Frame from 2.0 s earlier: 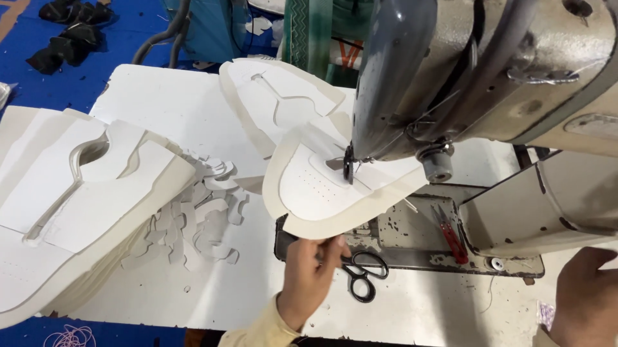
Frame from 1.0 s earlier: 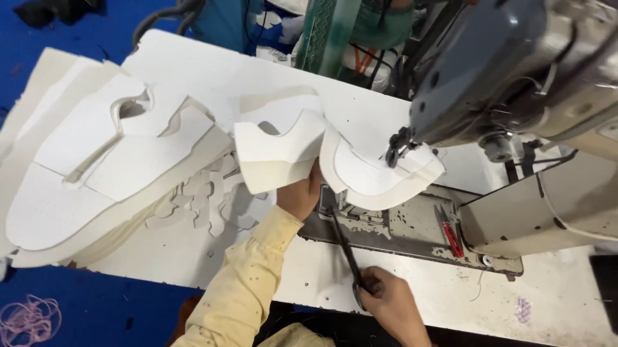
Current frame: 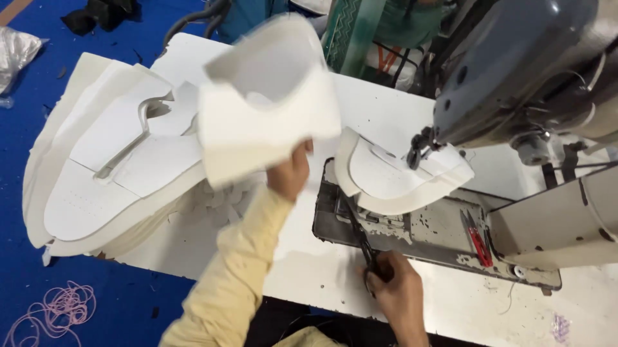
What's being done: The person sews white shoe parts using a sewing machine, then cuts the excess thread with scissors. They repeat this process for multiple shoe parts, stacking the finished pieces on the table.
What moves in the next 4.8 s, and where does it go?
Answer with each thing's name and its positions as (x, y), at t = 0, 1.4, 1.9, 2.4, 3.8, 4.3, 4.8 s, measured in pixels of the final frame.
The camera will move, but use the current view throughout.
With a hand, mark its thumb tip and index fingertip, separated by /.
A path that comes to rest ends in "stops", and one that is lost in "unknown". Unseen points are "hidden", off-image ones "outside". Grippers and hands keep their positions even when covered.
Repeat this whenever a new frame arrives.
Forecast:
black scissors: (363, 241) (399, 243) stops
white shoe upper: (398, 175) (398, 190) (396, 187) (374, 176) (390, 194) (386, 195) (393, 175)
left hand: (303, 132)/(313, 132) (400, 183)/(389, 166) (399, 188)/(390, 174) (399, 187)/(392, 177) (401, 205)/(394, 174) (406, 199)/(400, 164) (362, 184)/(353, 149)
right hand: (365, 268)/(376, 265) (419, 203)/(430, 172) (442, 185)/(445, 162) (407, 218)/(422, 189) (427, 176)/(422, 160) (424, 175)/(419, 162) (427, 200)/(437, 174)

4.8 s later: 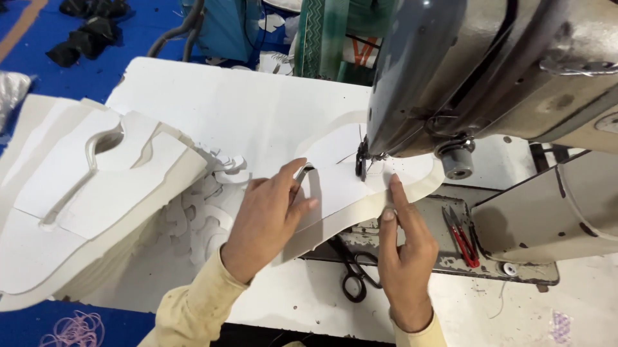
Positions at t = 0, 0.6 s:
white shoe upper: (346, 185) (348, 166)
left hand: (314, 197)/(302, 160) (320, 275)/(311, 254)
right hand: (387, 209)/(395, 178) (382, 212)/(396, 165)

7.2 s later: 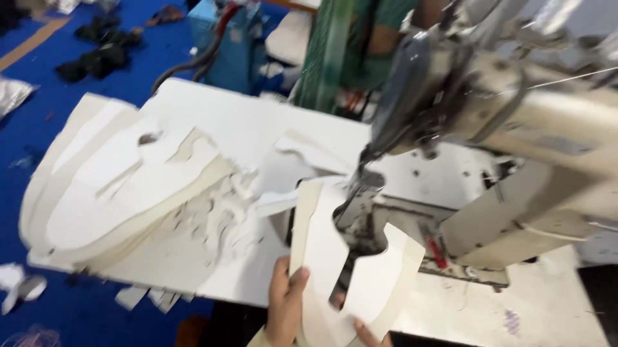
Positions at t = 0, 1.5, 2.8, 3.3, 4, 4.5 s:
white shoe upper: (350, 278) (338, 258) (338, 260) (331, 262) (333, 263) (338, 270)
small white U-shaped piece: hidden (231, 226) (321, 287) (331, 295) (334, 295) (339, 309)
left hand: (303, 267)/(302, 264) (234, 243)/(234, 240) (301, 290)/(308, 281) (321, 288)/(321, 281) (298, 281)/(293, 274) (327, 301)/(326, 288)

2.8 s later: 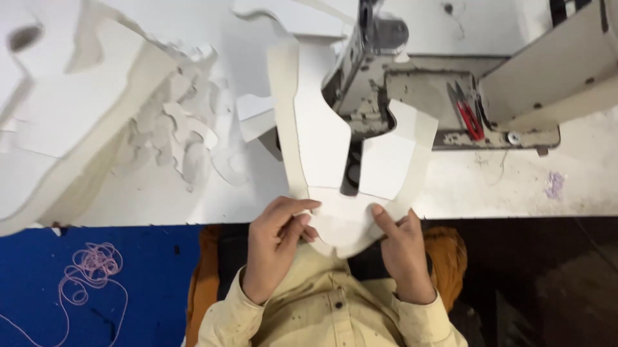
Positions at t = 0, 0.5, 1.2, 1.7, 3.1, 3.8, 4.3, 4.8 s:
white shoe upper: (351, 169) (343, 171) (346, 171) (352, 181) (352, 180) (359, 180) (378, 83) (388, 60)
small white U-shaped piece: (330, 207) (344, 210) (348, 209) (356, 228) (355, 230) (356, 230) (377, 109) (391, 59)
left hand: (306, 213)/(313, 201) (331, 206)/(331, 197) (301, 201)/(295, 191) (340, 225)/(338, 207) (338, 225)/(336, 211) (337, 227)/(334, 210) (353, 102)/(349, 78) (375, 46)/(375, 25)
right hand: (375, 205)/(375, 194) (365, 206)/(363, 196) (363, 207)/(364, 193) (376, 227)/(380, 213) (372, 235)/(379, 214) (375, 227)/(387, 205) (400, 110)/(421, 79) (417, 58)/(447, 29)

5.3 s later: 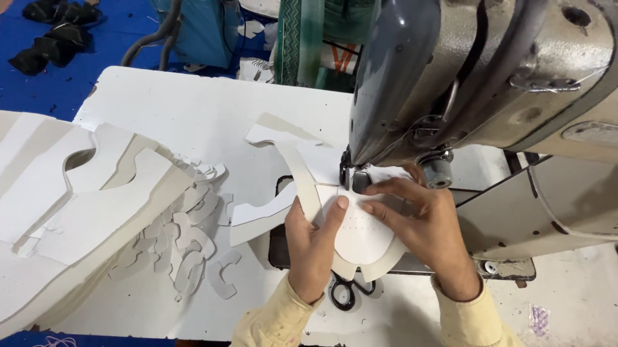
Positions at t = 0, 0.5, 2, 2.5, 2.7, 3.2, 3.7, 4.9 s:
small white U-shaped piece: (357, 198) (351, 193) (351, 195) (350, 197) (349, 196) (353, 192) (352, 190) (343, 173)
left hand: (341, 200)/(340, 190) (342, 164)/(344, 156) (351, 205)/(347, 195) (348, 208)/(342, 192) (347, 208)/(338, 190) (351, 210)/(345, 195) (345, 198)/(337, 181) (334, 188)/(340, 193)

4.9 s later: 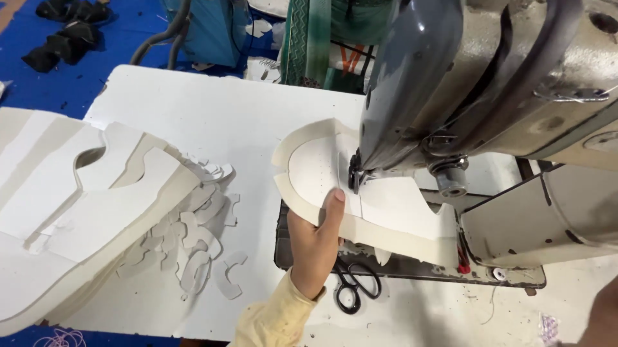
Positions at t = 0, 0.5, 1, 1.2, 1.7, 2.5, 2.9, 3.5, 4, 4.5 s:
black scissors: (348, 275) (348, 275) (348, 275) (348, 275) (348, 275) (319, 288) (318, 308) (340, 291) stops
white shoe upper: (383, 255) (383, 255) (383, 255) (383, 255) (383, 255) (211, 214) (76, 183) (261, 74) hidden hidden
white shoe upper: (359, 195) (361, 195) (352, 191) (352, 191) (352, 191) (352, 191) (352, 191) (343, 217) (340, 222) (344, 208)
left hand: (339, 194)/(345, 199) (335, 201)/(342, 205) (306, 284)/(314, 280) (314, 275)/(321, 270) (322, 173)/(330, 163) (271, 213)/(260, 198) (201, 185)/(195, 167) (341, 210)/(332, 192) (337, 211)/(325, 195) (344, 219)/(332, 206)

